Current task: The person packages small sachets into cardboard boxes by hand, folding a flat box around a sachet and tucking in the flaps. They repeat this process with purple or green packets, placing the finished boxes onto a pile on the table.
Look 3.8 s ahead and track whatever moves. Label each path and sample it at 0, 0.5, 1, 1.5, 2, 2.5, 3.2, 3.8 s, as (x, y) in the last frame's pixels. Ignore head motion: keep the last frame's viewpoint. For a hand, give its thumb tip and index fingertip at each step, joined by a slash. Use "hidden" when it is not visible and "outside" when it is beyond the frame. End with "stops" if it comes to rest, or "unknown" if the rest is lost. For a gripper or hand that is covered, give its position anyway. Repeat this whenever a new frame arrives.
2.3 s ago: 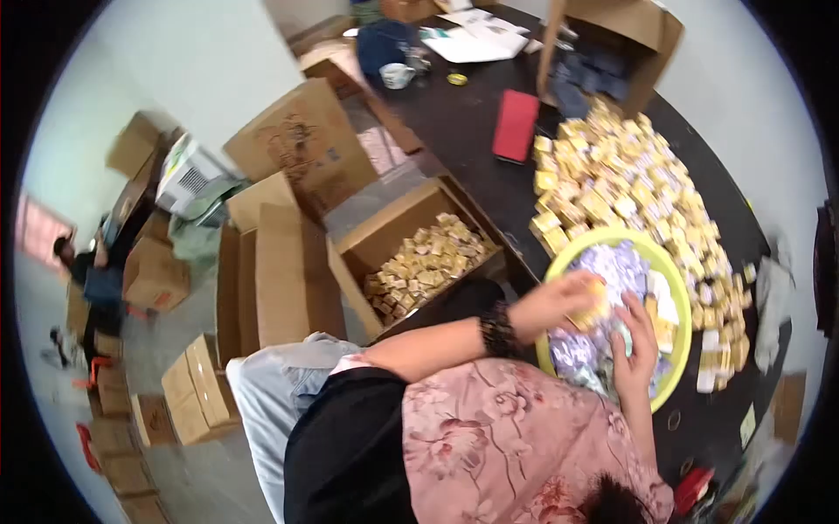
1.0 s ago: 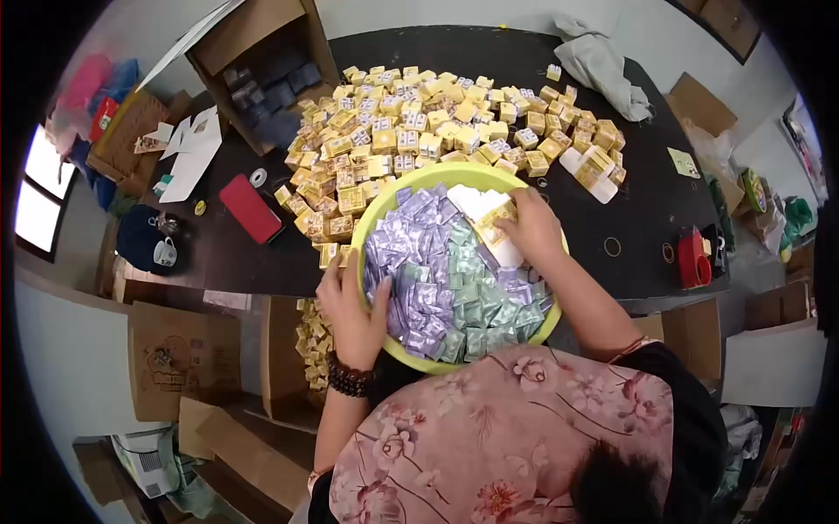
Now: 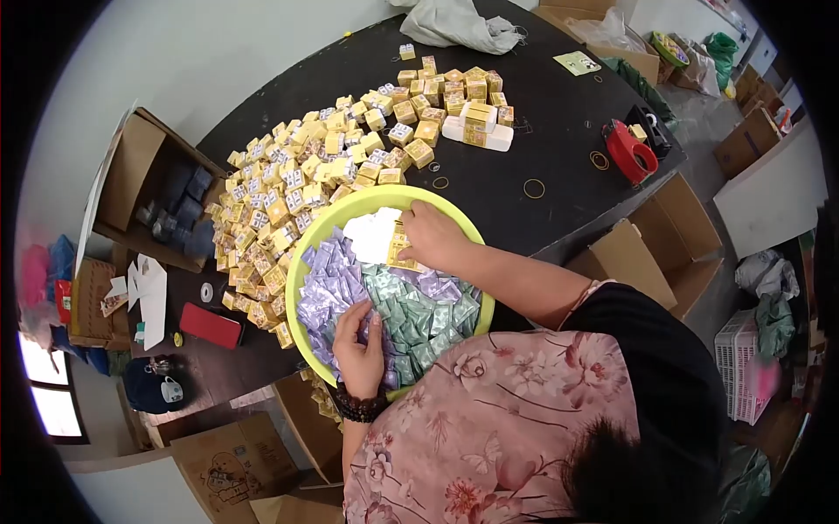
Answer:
small yellow cardboard box: (401, 245) (368, 267) (347, 314) (345, 322) (353, 337) (352, 336) (308, 339) (313, 339)
left hand: (375, 319)/(370, 306) (353, 310)/(347, 291) (359, 325)/(331, 298) (360, 337)/(321, 310) (359, 343)/(336, 322) (358, 346)/(320, 324) (301, 345)/(292, 322) (316, 345)/(309, 325)
right hand: (405, 258)/(410, 223) (379, 245)/(381, 244) (365, 320)/(353, 298) (367, 325)/(334, 296) (360, 331)/(350, 320) (353, 322)/(345, 318) (401, 316)/(399, 313) (353, 322)/(329, 323)

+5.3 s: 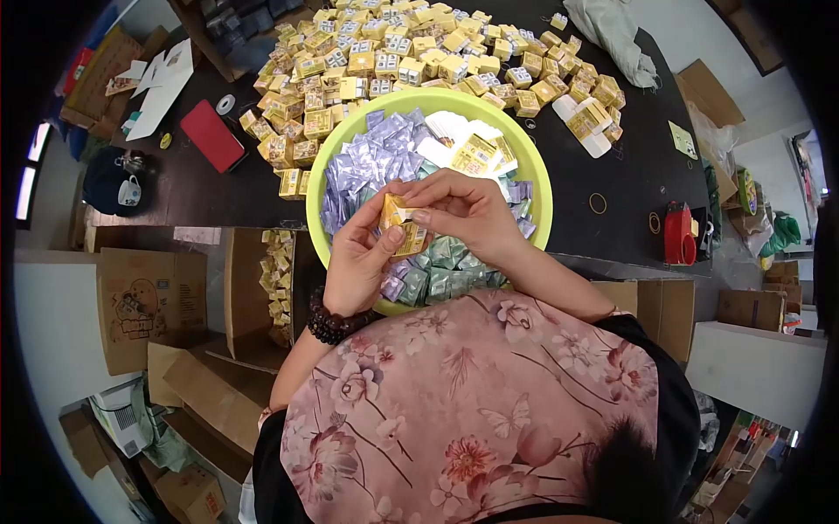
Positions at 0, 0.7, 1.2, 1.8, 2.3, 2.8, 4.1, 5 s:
small yellow cardboard box: (404, 224) (272, 255) hidden hidden hidden hidden hidden hidden
small yellow cardboard box: (476, 155) (476, 157) (419, 193) (432, 197) (418, 207) (420, 228) (397, 222) (385, 206)
left hand: (395, 224)/(397, 187) (266, 243)/(244, 227) (391, 193)/(392, 173) (402, 202)/(396, 184) (419, 220)/(402, 180) (421, 245)/(417, 205) (402, 222)/(400, 195) (386, 205)/(383, 183)
right hand: (420, 218)/(412, 202) (475, 161)/(489, 138) (457, 191)/(441, 184) (463, 178)/(430, 171) (432, 217)/(429, 171) (436, 233)/(429, 208) (433, 169)/(432, 151) (418, 214)/(408, 202)

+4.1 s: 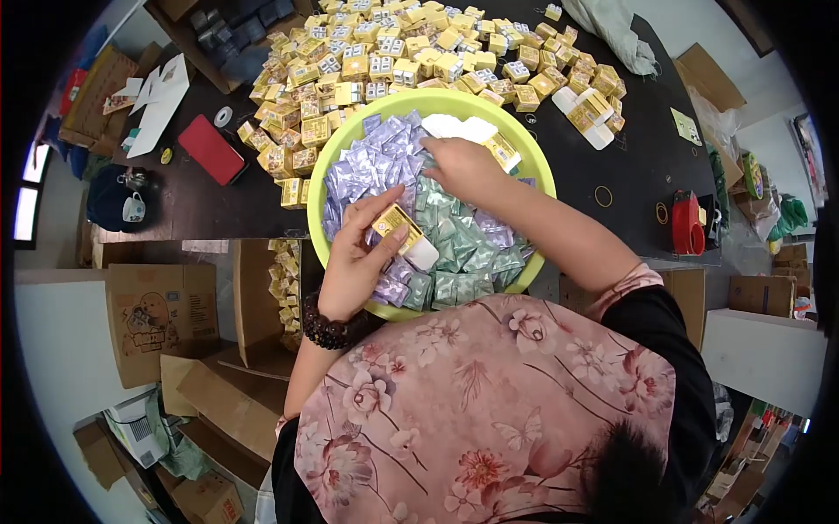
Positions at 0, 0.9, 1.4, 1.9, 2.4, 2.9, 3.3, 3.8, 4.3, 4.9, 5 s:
small yellow cardboard box: (397, 229) (383, 215) (415, 244) (412, 230) (406, 232) (406, 238) (367, 235) hidden hidden hidden hidden
small yellow cardboard box: (501, 152) (501, 152) (501, 152) (501, 152) (501, 152) (501, 152) (501, 152) (487, 153) (411, 211) (415, 213) (416, 217)
left hand: (403, 230)/(400, 201) (384, 214)/(381, 191) (384, 231)/(400, 217) (390, 223)/(405, 196) (393, 229)/(397, 196) (403, 233)/(401, 206) (351, 225)/(357, 203) (284, 251)/(259, 233) (387, 205)/(389, 188) (405, 223)/(387, 176) (406, 225)/(381, 173)
right hand: (433, 172)/(431, 153) (418, 221)/(407, 209) (419, 259)/(409, 244) (413, 243)/(423, 226) (419, 241)/(409, 221) (422, 230)/(411, 219) (429, 218)/(412, 192) (489, 154)/(498, 148) (439, 203)/(426, 192) (429, 223)/(423, 189) (431, 223)/(428, 180)

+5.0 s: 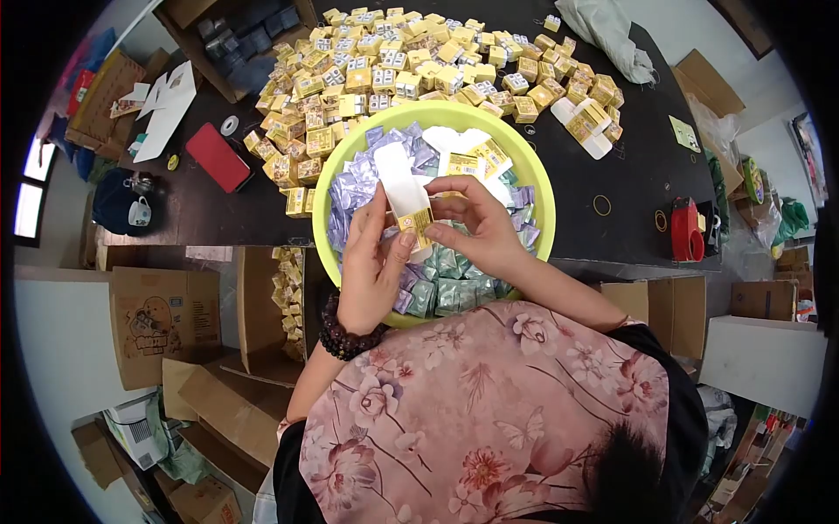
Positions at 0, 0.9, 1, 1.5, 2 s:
small yellow cardboard box: (414, 224) (417, 245) (419, 245) (417, 242) (362, 226)
left hand: (406, 233)/(382, 183) (413, 249)/(387, 211) (417, 251)/(390, 211) (417, 250)/(404, 211) (350, 222)/(344, 204)
right hand: (430, 231)/(427, 190) (426, 237)/(431, 215) (421, 244)/(424, 222) stops

